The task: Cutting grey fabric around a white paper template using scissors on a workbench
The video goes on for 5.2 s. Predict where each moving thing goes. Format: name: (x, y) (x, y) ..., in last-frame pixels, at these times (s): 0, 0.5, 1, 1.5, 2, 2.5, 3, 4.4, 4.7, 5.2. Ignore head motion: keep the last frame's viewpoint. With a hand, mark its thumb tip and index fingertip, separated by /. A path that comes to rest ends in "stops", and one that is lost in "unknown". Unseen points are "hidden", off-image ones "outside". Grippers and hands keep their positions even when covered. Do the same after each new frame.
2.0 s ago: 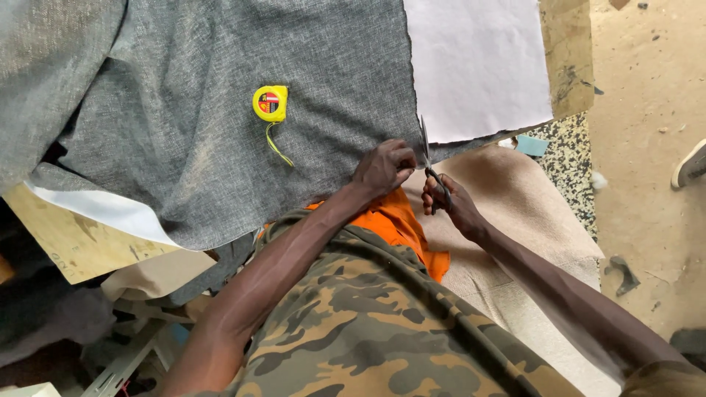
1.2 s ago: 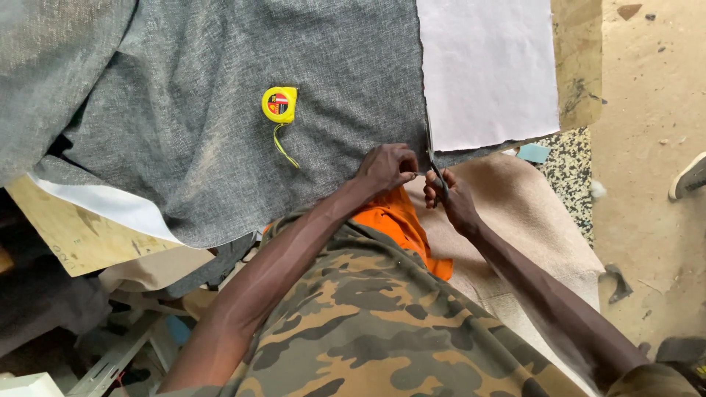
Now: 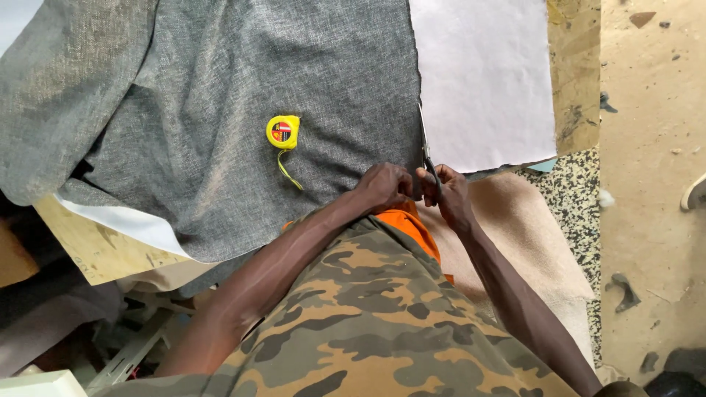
metal scissors with black handles: (426, 154) (427, 146) (426, 130) (425, 105) (424, 86) (425, 67) (421, 48) (412, 1) outside outside
left hand: (407, 202)/(407, 194) (385, 122)/(366, 90) (386, 124)/(368, 90) (384, 120)/(366, 86) (383, 117)/(366, 84) (383, 116)/(364, 82) (382, 115)/(364, 80) (427, 144)/(435, 108) (425, 150)/(434, 108) (422, 149)/(432, 108)
right hand: (416, 170)/(426, 184) (415, 159)/(422, 172) (414, 144)/(423, 159) (412, 122)/(425, 140) (411, 103)/(424, 120) (409, 84)/(425, 100) (404, 63)/(421, 81) (393, 17)/(411, 41) outside/(419, 8) outside

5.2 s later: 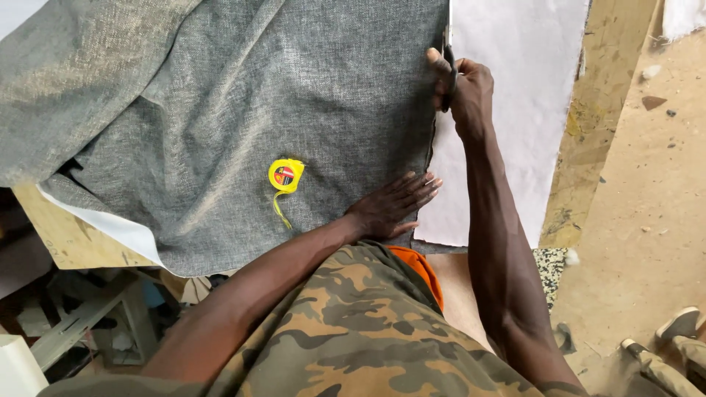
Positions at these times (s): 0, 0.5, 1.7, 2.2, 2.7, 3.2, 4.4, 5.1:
metal scissors with black handles: (448, 50) (451, 36) (457, 2) outside outside outside hidden (477, 182)
right hand: (441, 71)/(448, 80) (432, 27)/(452, 59) outside outside outside outside unknown

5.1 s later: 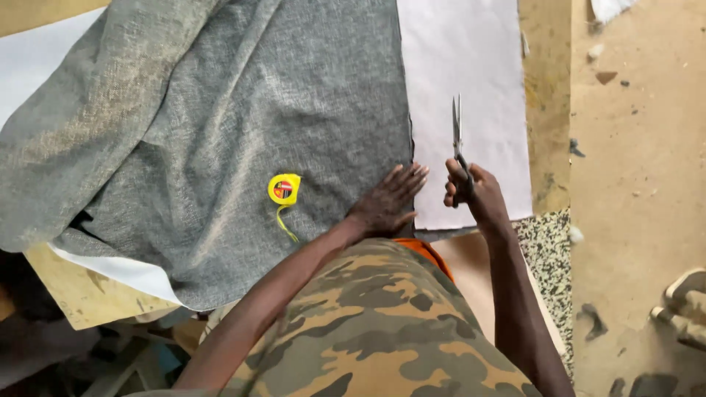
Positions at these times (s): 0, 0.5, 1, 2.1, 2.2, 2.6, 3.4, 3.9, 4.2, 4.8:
metal scissors with black handles: (458, 149) (477, 277) (583, 317) (551, 203) (556, 187) (586, 173) (551, 81) (547, 72) (541, 74) (543, 59)
left hand: (422, 214)/(428, 180) (389, 221)/(404, 197) (433, 256)/(452, 225) (437, 174)/(416, 141) (466, 152)/(444, 116) outside outside stops
right hand: (446, 159)/(447, 178) (457, 282)/(465, 295) (577, 309)/(550, 314) (539, 203)/(542, 207) (544, 189)/(548, 195) (574, 179)/(586, 192) (547, 105)/(564, 114) (539, 88)/(550, 103) (533, 90)/(544, 108) (532, 74)/(545, 90)

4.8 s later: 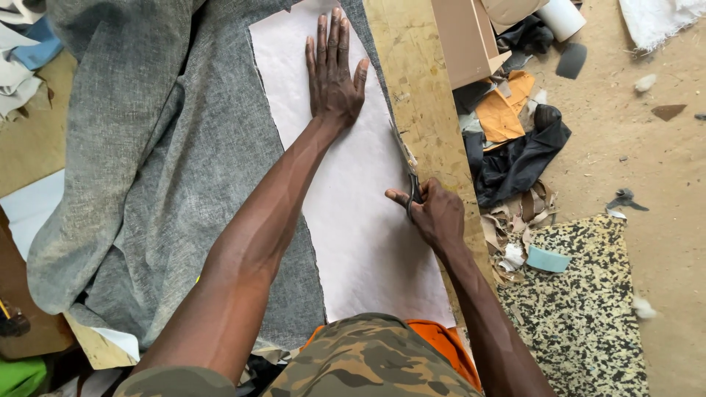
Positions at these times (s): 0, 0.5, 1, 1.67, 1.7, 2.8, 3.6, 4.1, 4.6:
metal scissors with black handles: (410, 173) (406, 154) (400, 141) (393, 116) (393, 117) (386, 94) (389, 87) (384, 88) (382, 87)
right hand: (392, 192)/(423, 201) (385, 175)/(423, 186) (381, 158)/(412, 171) (373, 137)/(411, 153) (374, 137)/(411, 152) (365, 113)/(405, 123) (369, 107)/(407, 128) (365, 111)/(407, 120) (362, 109)/(403, 119)

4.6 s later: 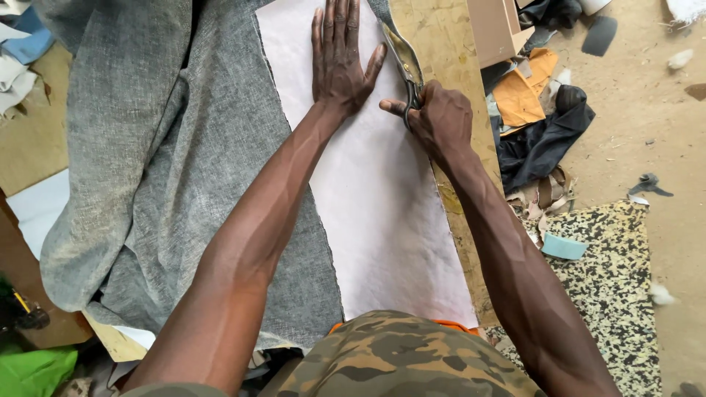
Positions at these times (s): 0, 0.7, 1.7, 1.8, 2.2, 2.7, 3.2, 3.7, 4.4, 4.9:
metal scissors with black handles: (405, 77) (400, 69) (405, 72) (402, 76) (398, 68) (394, 57) (389, 48) (387, 43) (423, 81) (433, 180)
left hand: (382, 45)/outside (383, 47)/(356, 2) (383, 48)/(354, 4) (384, 48)/(356, 3) (382, 53)/(355, 10) (384, 52)/(355, 11) (376, 48)/(356, 11) (380, 52)/(355, 12) (378, 45)/(356, 2) (386, 79)/(367, 39)
right hand: (383, 103)/(428, 112) (379, 97)/(421, 99) (380, 104)/(426, 107) (378, 101)/(423, 104) (369, 93)/(415, 95) (362, 79)/(409, 84) (386, 62)/(408, 67) (364, 48)/(400, 46) (402, 93)/(429, 121) (412, 200)/(449, 207)

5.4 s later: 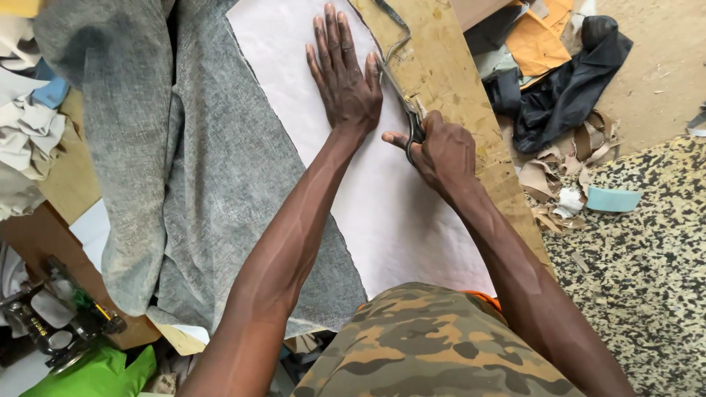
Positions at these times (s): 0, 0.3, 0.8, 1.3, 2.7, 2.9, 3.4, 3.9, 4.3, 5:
metal scissors with black handles: (407, 110) (406, 110) (402, 103) (397, 87) (372, 45) (375, 41) (577, 239) (532, 149) (524, 138) (518, 134)
left hand: (370, 54)/(341, 16) (372, 53)/(341, 16) (372, 52)/(342, 15) (372, 51)/(343, 16) (374, 50)/(345, 14) (371, 54)/(346, 18) (388, 111)/(355, 79) (440, 249)/(397, 221) (436, 244)/(393, 212) (452, 239)/(410, 209)
right hand: (387, 133)/(430, 138) (386, 134)/(428, 140) (381, 127)/(422, 133) (374, 113)/(421, 112) (367, 69)/(399, 64) (370, 55)/(396, 65) (548, 256)/(565, 272) (495, 179)/(546, 166) (487, 162)/(527, 154) (486, 160)/(525, 155)

